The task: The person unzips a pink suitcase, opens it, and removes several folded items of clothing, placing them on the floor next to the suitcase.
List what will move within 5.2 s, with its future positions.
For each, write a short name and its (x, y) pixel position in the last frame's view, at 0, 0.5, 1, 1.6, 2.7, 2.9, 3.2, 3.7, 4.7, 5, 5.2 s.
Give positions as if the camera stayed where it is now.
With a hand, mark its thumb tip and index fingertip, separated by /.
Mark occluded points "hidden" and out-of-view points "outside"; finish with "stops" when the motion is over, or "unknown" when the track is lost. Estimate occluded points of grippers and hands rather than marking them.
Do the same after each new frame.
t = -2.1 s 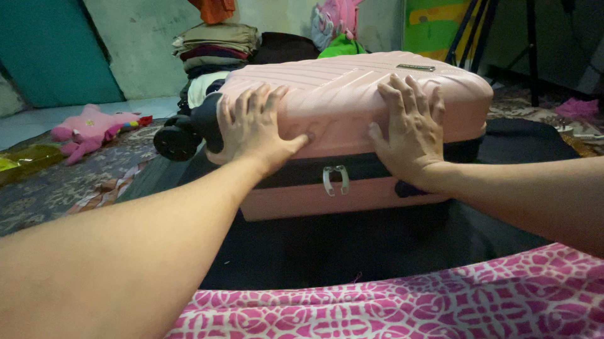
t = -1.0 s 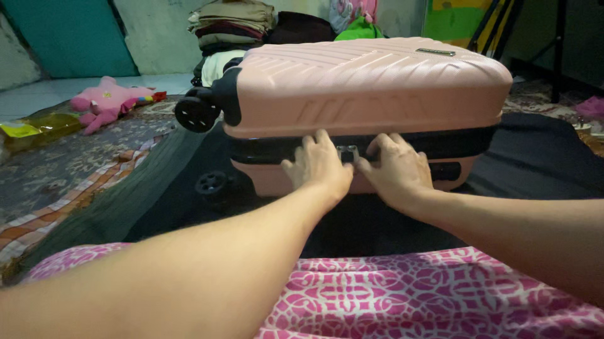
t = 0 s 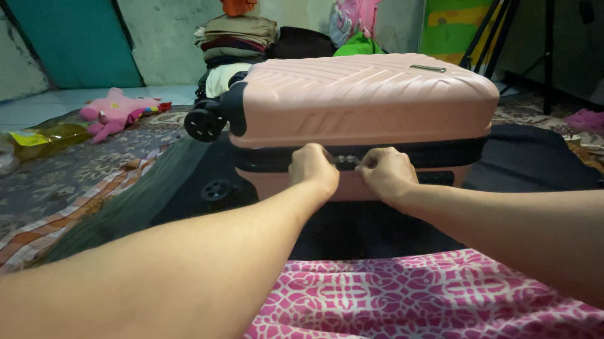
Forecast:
left hand: (331, 165)/(330, 161) (325, 167)/(328, 158) (308, 170)/(310, 161) (276, 170)/(277, 162) (251, 172)/(250, 165) (246, 169)/(248, 164) (239, 170)/(241, 164) (232, 169)/(233, 161) (220, 154)/(209, 152) (216, 149)/(205, 143) (206, 141)/(171, 134)
right hand: (358, 169)/(364, 168) (364, 166)/(367, 166) (370, 164)/(371, 162) (391, 163)/(393, 160) (461, 156)/(463, 155) (468, 161)/(468, 163) (473, 162)/(478, 160) (486, 161)/(488, 158) (502, 145)/(507, 144) (462, 102)/(485, 114) (428, 92)/(469, 87)

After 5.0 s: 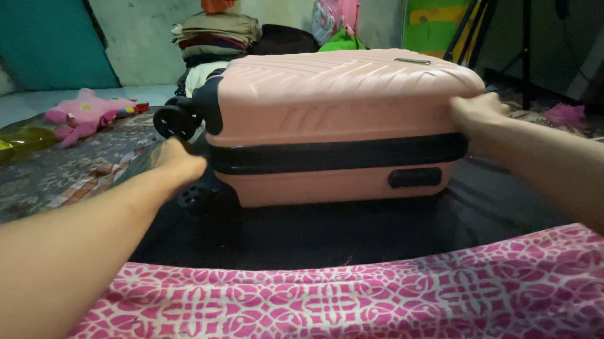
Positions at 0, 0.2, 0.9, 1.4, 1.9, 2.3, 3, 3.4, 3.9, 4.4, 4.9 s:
pink hard-shell suitcase: (338, 125) (340, 132) (350, 131) (353, 136) (347, 141) (345, 138) (347, 145) (345, 138) (348, 139) (335, 141) (340, 132)
left hand: (199, 159)/(188, 153) (188, 151)/(151, 144) (253, 87)/(230, 84) (275, 96)/(233, 88) (343, 108)/(299, 94) (357, 111)/(315, 88) (334, 112)/(290, 93) (363, 109)/(303, 94) (434, 105)/(352, 94) (375, 202)/(360, 206) (399, 196)/(376, 198)
right hand: (448, 108)/(471, 119) (415, 99)/(455, 93) (335, 102)/(396, 73) (361, 98)/(410, 83) (402, 91)/(431, 71) (412, 83)/(434, 63) (339, 90)/(366, 78) (369, 95)/(365, 93) (411, 90)/(403, 76) (393, 75)/(389, 80) (364, 86)/(368, 92)

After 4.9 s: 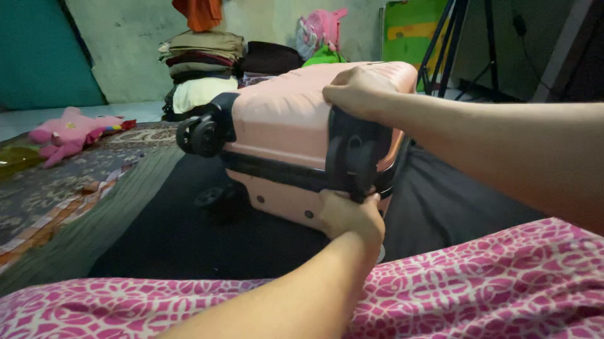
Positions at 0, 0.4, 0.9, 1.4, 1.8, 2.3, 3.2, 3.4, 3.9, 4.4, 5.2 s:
left hand: (370, 199)/(349, 202) (367, 202)/(363, 202) (353, 197)/(348, 200) (360, 202)/(358, 201) (341, 197)/(340, 195) (305, 191)/(297, 192) (236, 177)/(223, 174) (223, 176)/(210, 169) (280, 138)/(254, 132) (403, 157)/(355, 97) (286, 162)/(286, 102)
right hand: (330, 96)/(335, 102) (333, 109)/(329, 100) (333, 109)/(329, 101) (334, 110)/(329, 104) (333, 125)/(330, 104) (348, 129)/(336, 104) (349, 131)/(340, 105) (350, 132)/(341, 106) (354, 129)/(348, 107) (382, 101)/(365, 98) (291, 113)/(304, 95)

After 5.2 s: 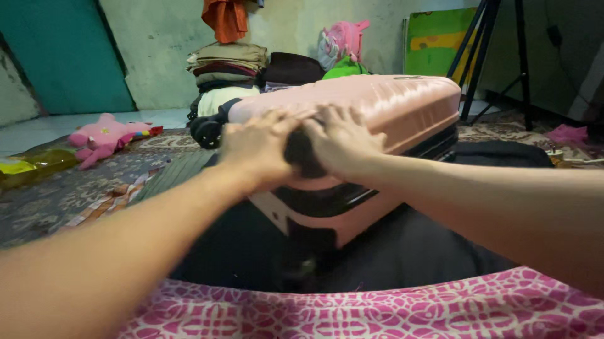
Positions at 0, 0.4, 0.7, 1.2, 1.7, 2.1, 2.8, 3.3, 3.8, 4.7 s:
pink hard-shell suitcase: (335, 153) (329, 156) (326, 159) (329, 155) (324, 162) (320, 158) (318, 154) (317, 158) (305, 164) (304, 165)
left hand: (303, 174)/(305, 116) (281, 157)/(264, 114) (356, 151)/(335, 114) (354, 162)/(340, 108) (299, 174)/(297, 118) (278, 167)/(279, 116) (349, 174)/(336, 108) (331, 178)/(329, 113) (279, 177)/(293, 113) (257, 117)/(257, 104)
right hand: (309, 127)/(323, 109) (307, 140)/(302, 116) (362, 133)/(357, 108) (381, 128)/(384, 94) (340, 142)/(362, 103) (337, 147)/(350, 109) (403, 141)/(421, 95) (398, 152)/(421, 102) (356, 171)/(404, 113) (330, 191)/(350, 148)

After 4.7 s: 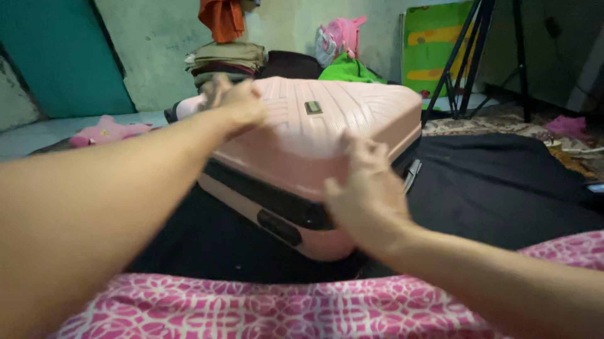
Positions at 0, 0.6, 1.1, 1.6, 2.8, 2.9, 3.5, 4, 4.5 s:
pink hard-shell suitcase: (307, 158) (311, 163) (310, 162) (312, 161) (301, 159) (297, 152) (300, 163) (286, 160) (266, 157)
left hand: (259, 112)/(259, 100) (382, 154)/(359, 107) (377, 156)/(361, 110) (377, 157)/(361, 111) (366, 168)/(357, 111) (367, 169)/(358, 113) (328, 153)/(308, 122) (240, 145)/(235, 119) (192, 127)/(193, 114)
right hand: (332, 184)/(352, 139) (359, 226)/(368, 224) (395, 199)/(401, 199) (421, 173)/(430, 170) (395, 89)/(398, 84) (388, 88)/(387, 84) (386, 98)/(392, 95) (351, 119)/(373, 106) (308, 155)/(338, 117)

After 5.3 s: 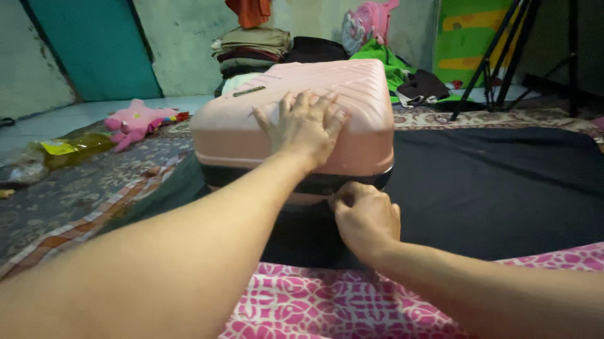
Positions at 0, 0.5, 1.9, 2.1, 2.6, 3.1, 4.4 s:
pink hard-shell suitcase: (294, 139) (296, 142) (302, 144) (303, 143) (300, 139) (297, 140) (334, 127)
left hand: (348, 116)/(334, 94) (341, 109)/(333, 93) (341, 166)/(332, 104) (342, 168)/(333, 105) (342, 171)/(332, 105) (322, 133)/(306, 90) (289, 8)/(221, 14)
right hand: (333, 196)/(338, 198) (371, 189)/(376, 193) (399, 189)/(400, 188) (413, 182)/(415, 179) (405, 155)/(409, 151) (390, 104)/(390, 106) (464, 100)/(454, 100)

